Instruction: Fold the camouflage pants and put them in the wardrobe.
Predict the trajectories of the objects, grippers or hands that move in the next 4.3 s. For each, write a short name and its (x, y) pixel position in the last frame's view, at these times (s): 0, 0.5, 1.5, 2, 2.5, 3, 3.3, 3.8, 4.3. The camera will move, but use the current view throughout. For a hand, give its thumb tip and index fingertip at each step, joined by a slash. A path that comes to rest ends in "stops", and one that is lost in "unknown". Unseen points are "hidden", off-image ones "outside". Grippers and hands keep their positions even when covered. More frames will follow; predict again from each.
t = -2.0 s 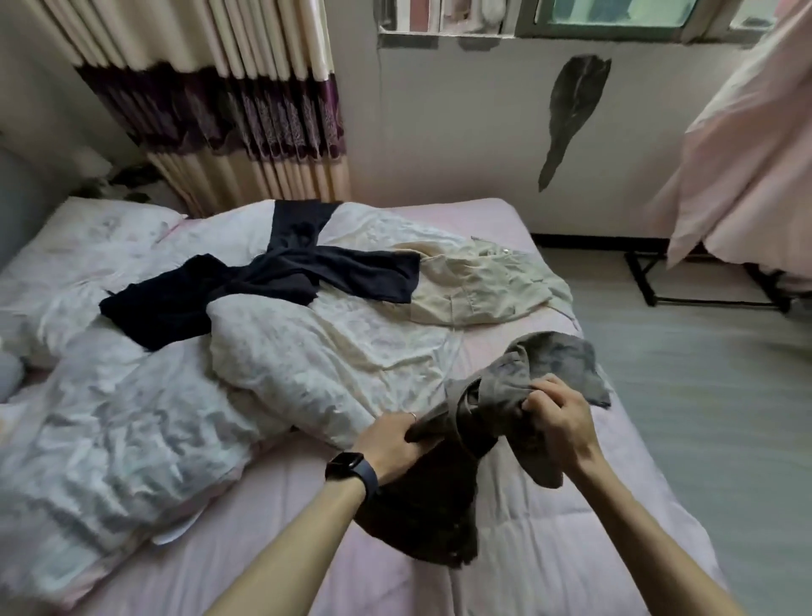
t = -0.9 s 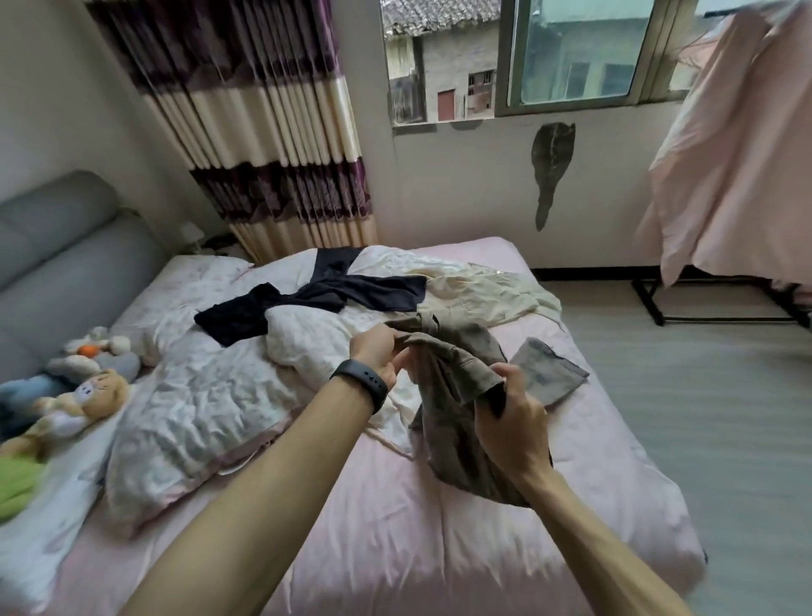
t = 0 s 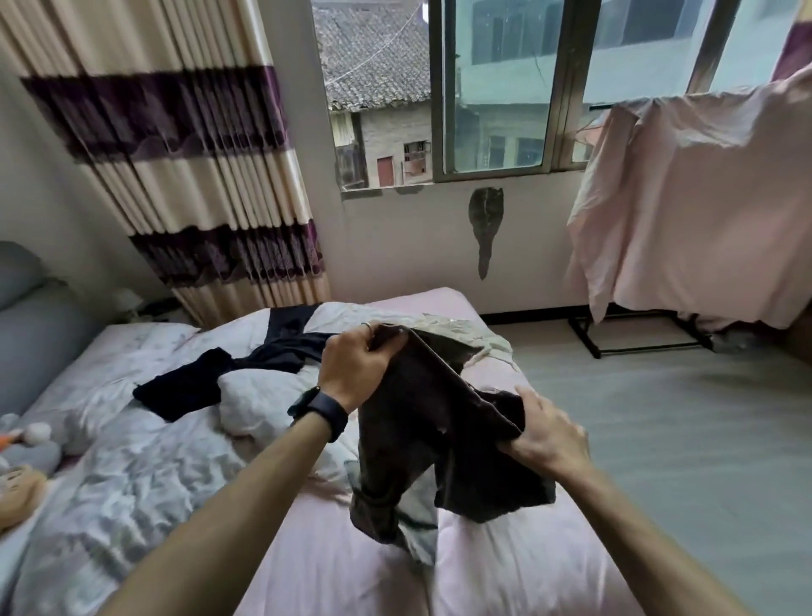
camouflage pants: (431, 425) (398, 409) (391, 270) (387, 328) (381, 339) (338, 318) (349, 324) (427, 368) (442, 367)
left hand: (403, 334)/(394, 334) (337, 321)/(333, 326) (365, 42)/(367, 58) (366, 113)/(371, 121) (337, 153)/(347, 146) (200, 17)/outside outside outside (367, 216)/(360, 219)
right hand: (495, 440)/(510, 394) (482, 407)/(495, 398) (375, 68)/(374, 77) (359, 147)/(360, 123) (403, 173)/(401, 132) (384, 87)/(398, 81) (384, 15)/(399, 28) (467, 23)/(473, 46) (448, 219)/(457, 220)

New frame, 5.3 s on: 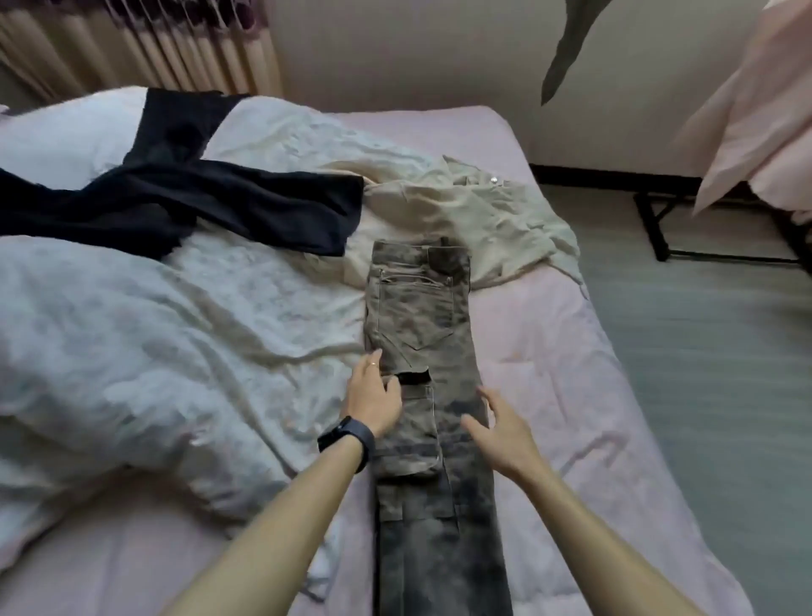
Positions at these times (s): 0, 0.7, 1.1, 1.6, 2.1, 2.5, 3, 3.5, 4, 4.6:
camouflage pants: (431, 438) (442, 570) outside outside outside outside outside (451, 581) (441, 447) (428, 417)
left hand: (392, 376)/(377, 352) outside outside outside outside unknown
right hand: (461, 423)/(474, 390) outside outside outside outside outside outside (557, 486)/(559, 508) (498, 328)/(500, 339) (466, 308)/(474, 316)

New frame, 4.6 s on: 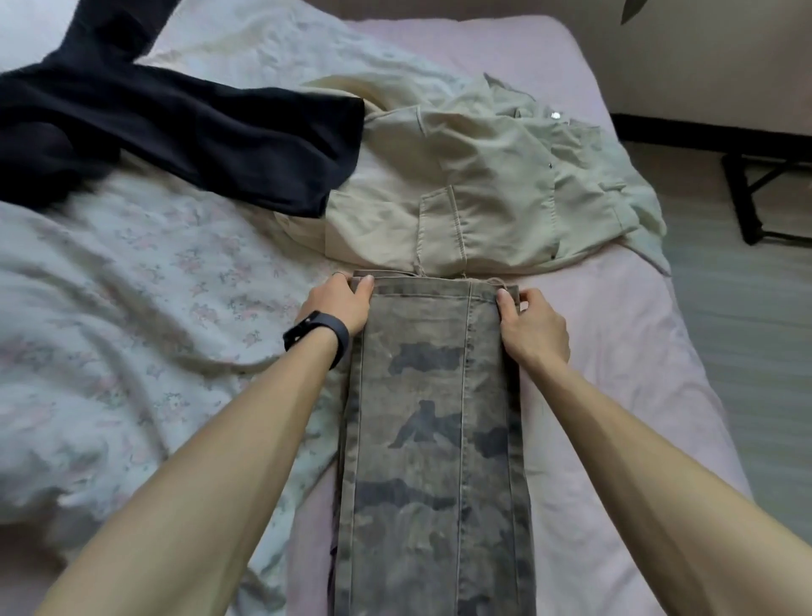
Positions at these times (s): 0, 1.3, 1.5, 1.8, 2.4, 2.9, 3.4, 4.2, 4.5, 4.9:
camouflage pants: (434, 445) (429, 485) (429, 476) (433, 520) outside outside outside outside outside outside
left hand: (368, 277)/(355, 288) outside outside outside unknown
right hand: (502, 290)/(512, 301) outside outside outside outside outside (484, 600)/(510, 564) outside/(461, 591) outside outside

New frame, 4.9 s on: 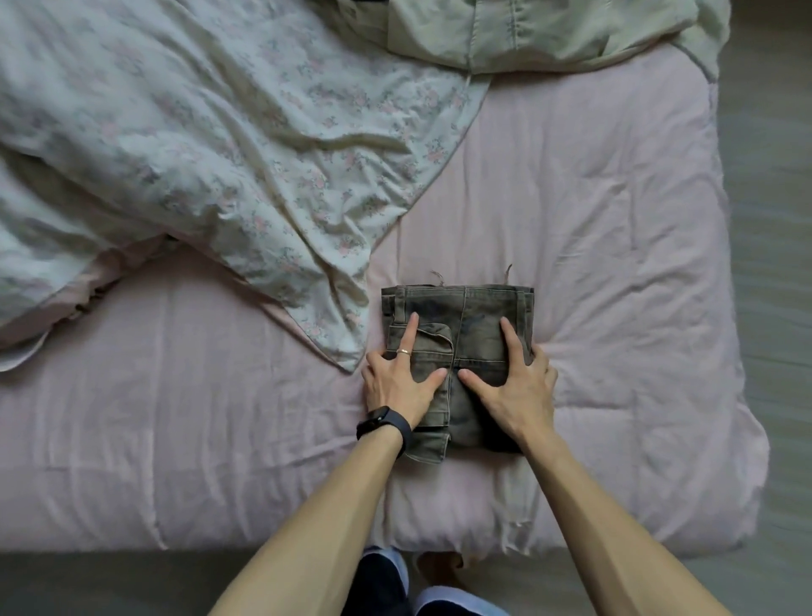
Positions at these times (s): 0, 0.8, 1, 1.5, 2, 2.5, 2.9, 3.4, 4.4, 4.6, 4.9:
camouflage pants: (457, 366) (459, 369) (459, 370) (64, 427) hidden hidden hidden hidden hidden hidden hidden
left hand: (445, 365)/(411, 312) (448, 367)/(414, 317) (447, 366)/(412, 316) (48, 443)/outside unknown
right hand: (462, 370)/(507, 318) (462, 371)/(502, 326) (468, 367)/(503, 318) (124, 412)/(62, 230) unknown

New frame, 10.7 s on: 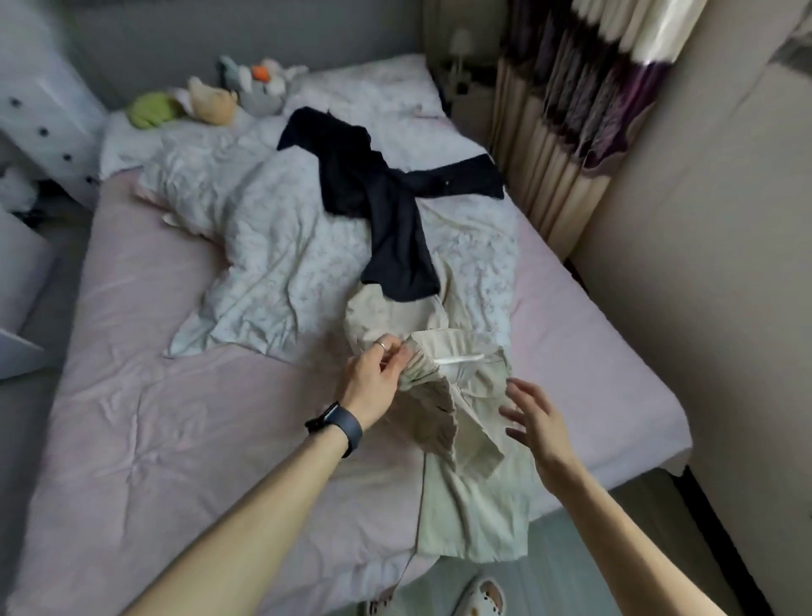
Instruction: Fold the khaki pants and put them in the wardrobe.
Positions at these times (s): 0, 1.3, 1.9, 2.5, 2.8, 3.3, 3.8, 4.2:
khaki pants: (450, 406) (400, 417) (272, 439) hidden hidden outside (260, 504) (324, 511)
right hand: (506, 387)/(503, 383) (762, 143)/outside unknown

